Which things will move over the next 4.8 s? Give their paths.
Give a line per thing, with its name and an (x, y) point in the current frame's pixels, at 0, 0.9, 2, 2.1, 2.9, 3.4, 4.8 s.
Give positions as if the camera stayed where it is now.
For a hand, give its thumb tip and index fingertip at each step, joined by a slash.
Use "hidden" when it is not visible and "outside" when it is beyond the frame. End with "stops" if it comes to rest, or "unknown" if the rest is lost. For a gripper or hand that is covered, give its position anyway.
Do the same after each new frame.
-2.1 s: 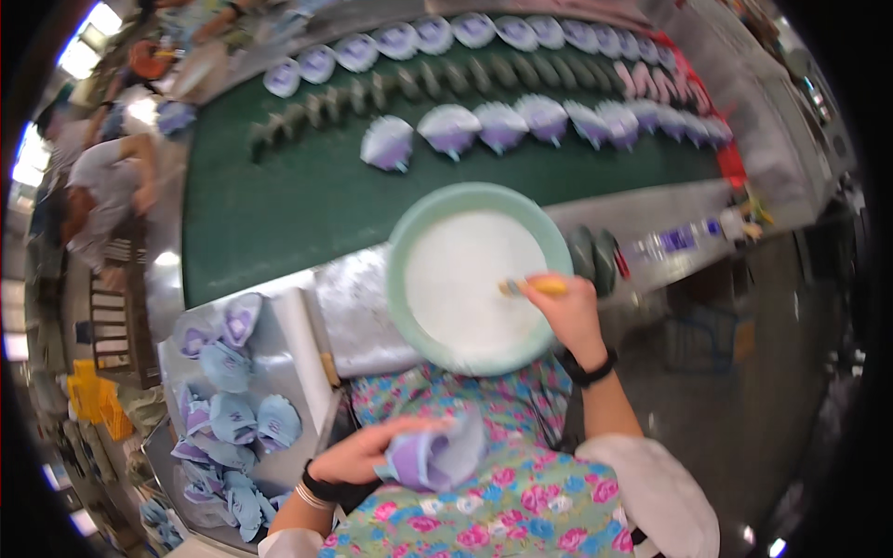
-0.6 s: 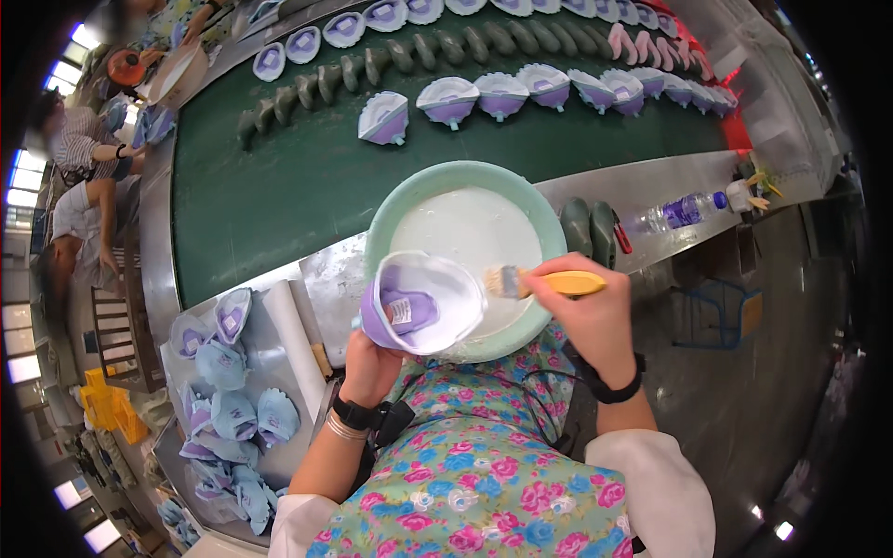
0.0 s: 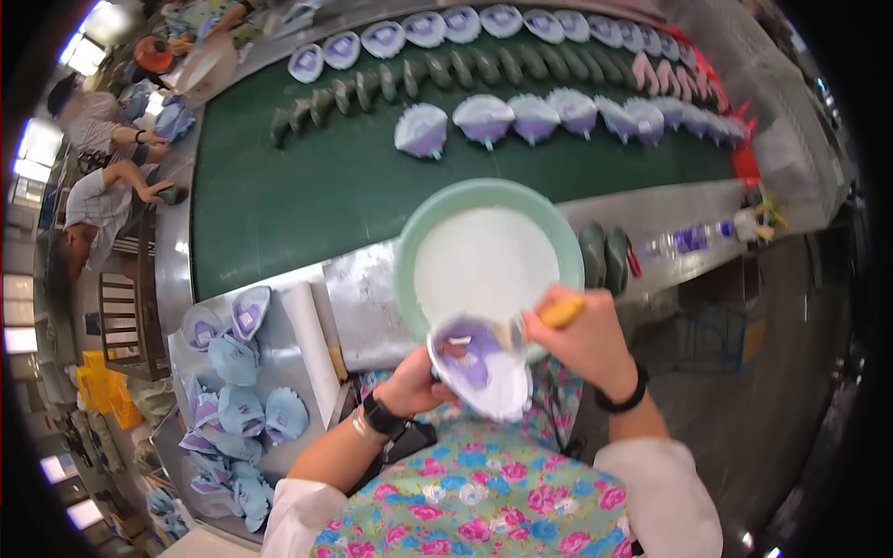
yellow-handled glue brush: (541, 321) (585, 272) (526, 343) (525, 346) (505, 380) (551, 371) hidden
purple and blue shoe upper: (479, 365) (458, 129) stops
purple and blue shoe upper: hidden (246, 324) (500, 263) (496, 264) (484, 283) (509, 272) hidden
left hand: (443, 342)/(468, 343) (281, 282)/(263, 265) (438, 337)/(424, 277) (442, 340)/(425, 279) (454, 346)/(442, 297) (491, 352)/(472, 304) (424, 426)/(438, 382)
right hand: (531, 320)/(542, 315) (575, 236)/(571, 253) (494, 354)/(489, 328) (491, 357)/(487, 332) (479, 385)/(499, 375) (523, 372)/(534, 363) (515, 300)/(517, 290)

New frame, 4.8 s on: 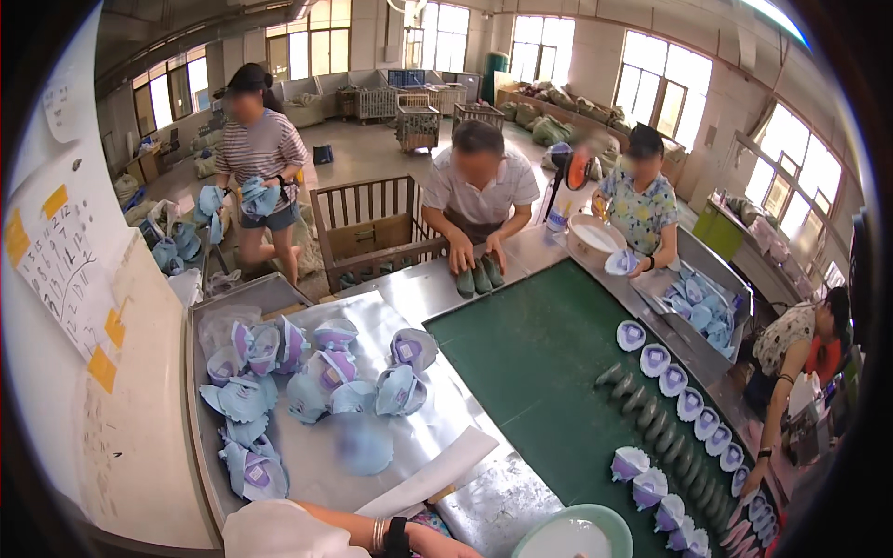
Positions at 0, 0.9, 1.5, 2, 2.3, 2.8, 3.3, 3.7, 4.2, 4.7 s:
purple and blue shoe upper: hidden outside (493, 541) (514, 552) outside (538, 543) outside (514, 557) (603, 461) (669, 493)
left hand: outside outside (497, 539)/(508, 525) (518, 543)/(528, 534) (526, 557)/(539, 541) (533, 546)/(555, 519) (533, 550)/outside (541, 531)/(545, 535) (601, 467)/(606, 451) (465, 399)/(468, 377)
right hand: outside outside outside outside outside outside outside outside outside (647, 556)/outside

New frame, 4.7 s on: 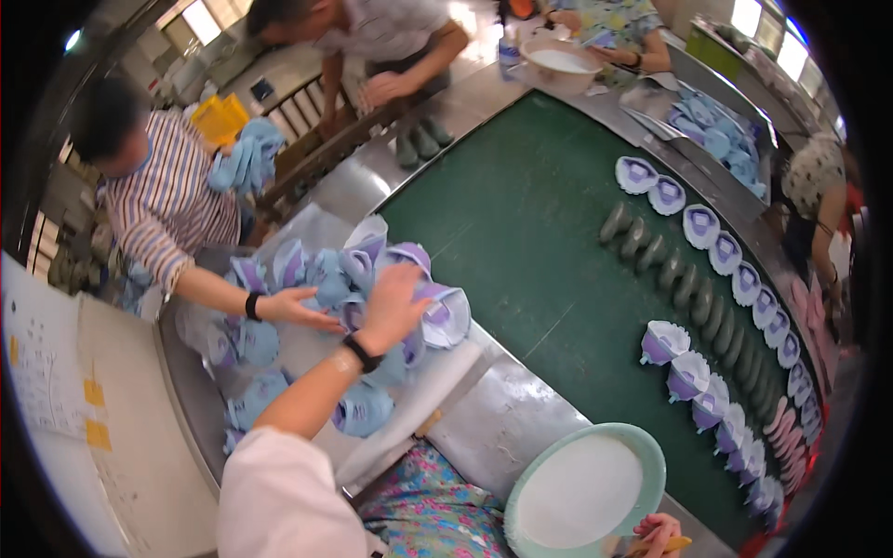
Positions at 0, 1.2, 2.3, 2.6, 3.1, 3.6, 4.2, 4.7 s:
yellow-handled glue brush: (656, 548) outside outside outside outside outside outside outside
purple and blue shoe upper: (444, 315) (562, 288) outside outside outside outside outside outside
left hand: (431, 306)/(426, 278) (552, 301)/(537, 284) outside outside outside outside outside/(629, 547) outside/(632, 544)
right hand: (667, 520)/(649, 528) (670, 554)/(675, 545) outside outside outside outside outside outside

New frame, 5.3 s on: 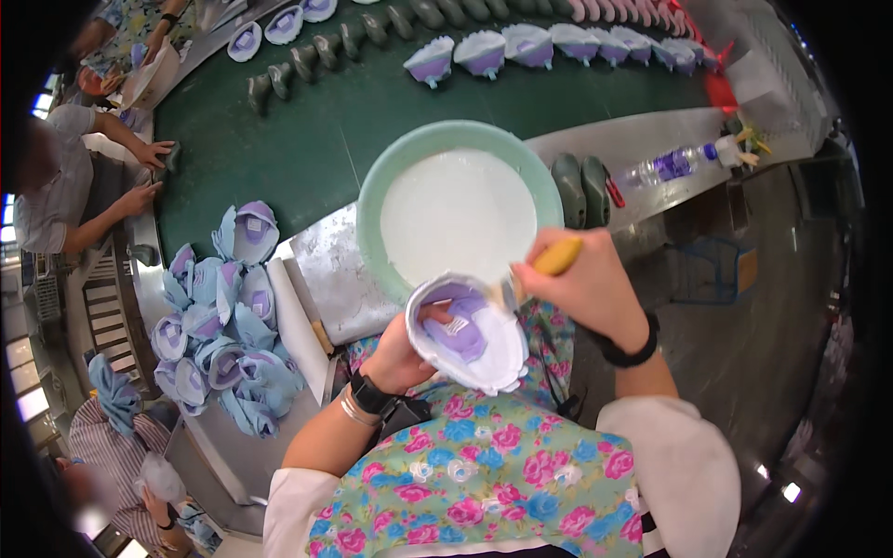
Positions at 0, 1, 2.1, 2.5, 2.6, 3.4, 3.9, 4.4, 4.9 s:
yellow-handled glue brush: (537, 273) (558, 197) (462, 346) (513, 238) (493, 244) (494, 261) (519, 240) (509, 269) (523, 224)
purple and blue shoe upper: (467, 333) (382, 82) stops
purple and blue shoe upper: (254, 230) (272, 247) (407, 324) (406, 415) (403, 398) (407, 277) (399, 273) (444, 332) (332, 102)
left hand: (439, 315)/(458, 298) (262, 245)/(261, 219) (405, 348)/(404, 276) (402, 418)/(415, 387) (391, 402)/(400, 367) (385, 300)/(374, 255) (363, 286)/(378, 266) (420, 301)/(435, 304) (337, 131)/(321, 119)
right hand: (521, 270)/(531, 270) (553, 165)/(558, 190) (440, 378)/(426, 345) (494, 239)/(500, 230) (482, 245)/(489, 236) (475, 260)/(486, 257) (504, 246)/(510, 234) (495, 270)/(504, 267) (519, 213)/(526, 220)

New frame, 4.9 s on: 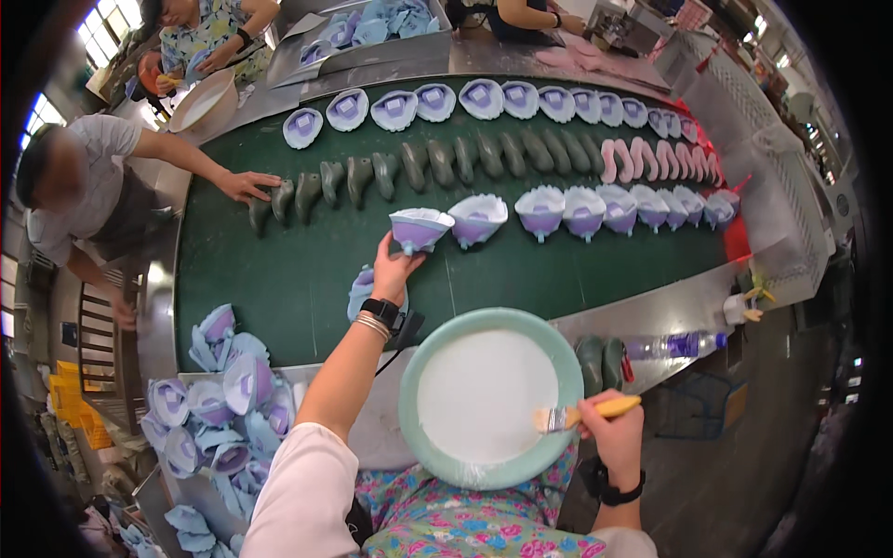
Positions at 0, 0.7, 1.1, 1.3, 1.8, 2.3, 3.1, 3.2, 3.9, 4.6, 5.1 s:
yellow-handled glue brush: (586, 413) (512, 470) (505, 512) (490, 523) (536, 440) (501, 445) (545, 456) (543, 457) (569, 454) (596, 408) (459, 473)
purple and blue shoe upper: (419, 230) (446, 243) stops
purple and blue shoe upper: (366, 296) (416, 388) (461, 435) (448, 467) (413, 551) (425, 456) (421, 440) (413, 442) (383, 351) (396, 238) (396, 238)
purple and blue shoe upper: (216, 324) (216, 324) (216, 324) (216, 324) (216, 324) (216, 324) (216, 324) (216, 324) (216, 324) (218, 311) (387, 446)
left hand: (411, 258)/(396, 236) (397, 368)/(427, 358) (436, 476)/(440, 420) (419, 494)/(441, 464) outside/(425, 538) (398, 459)/(402, 431) (381, 435)/(406, 427) (384, 434)/(411, 433) (359, 361)/(368, 345) (250, 325)/(232, 304) (405, 464)/(418, 451)
right hand: (585, 404)/(588, 409) (499, 441)/(489, 425) (476, 501)/(477, 488) (458, 525)/(459, 508) (517, 440)/(528, 429) (493, 453)/(497, 437) (535, 453)/(541, 448) (529, 462)/(534, 455) (567, 440)/(569, 447) (603, 380)/(595, 400) (436, 483)/(436, 456)

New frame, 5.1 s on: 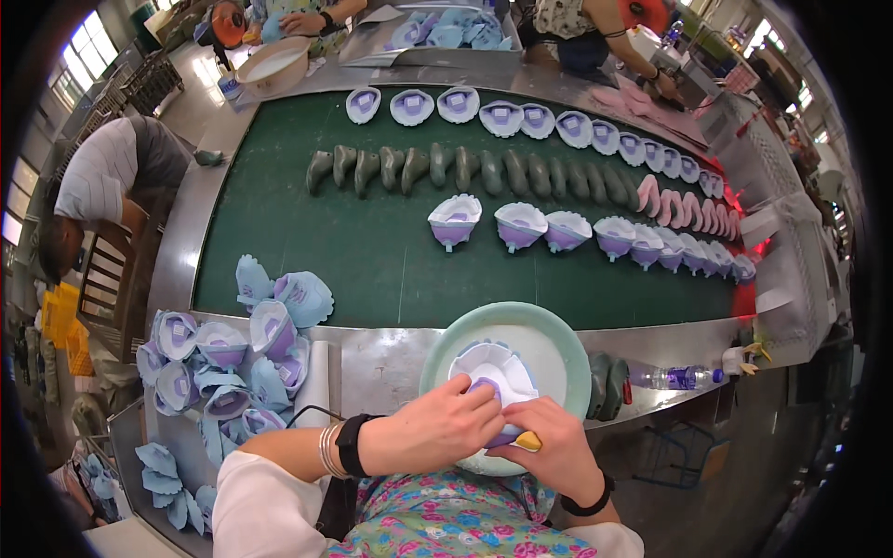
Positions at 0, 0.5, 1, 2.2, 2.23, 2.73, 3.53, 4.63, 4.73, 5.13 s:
yellow-handled glue brush: (527, 441) (495, 497) (473, 514) (538, 437) (531, 441) (560, 430) (576, 434) (552, 429) (513, 449) (465, 475)
purple and blue shoe upper: (494, 391) (469, 468) (473, 475) (468, 444) (470, 443) (452, 442) (410, 313) hidden hidden hidden
purple and blue shoe upper: (303, 297) (303, 297) (303, 297) (303, 297) (303, 297) (303, 297) (303, 297) (324, 289) (409, 364) (448, 400)
left hand: (469, 431)/(488, 416) (435, 480)/(440, 421) (420, 488)/(409, 432) (419, 450)/(418, 406) (418, 451)/(418, 406) (400, 426)/(411, 406) (380, 319)/(380, 298) (297, 305)/(297, 277) (354, 364)/(387, 348) (386, 414)/(432, 407)
right hand: (500, 452)/(509, 421) (464, 513)/(475, 490) (461, 511)/(481, 499) (522, 432)/(529, 430) (518, 437)/(525, 437) (543, 432)/(549, 427) (566, 428)/(571, 432) (526, 411)/(522, 390) (475, 443)/(467, 411) (441, 476)/(435, 457)

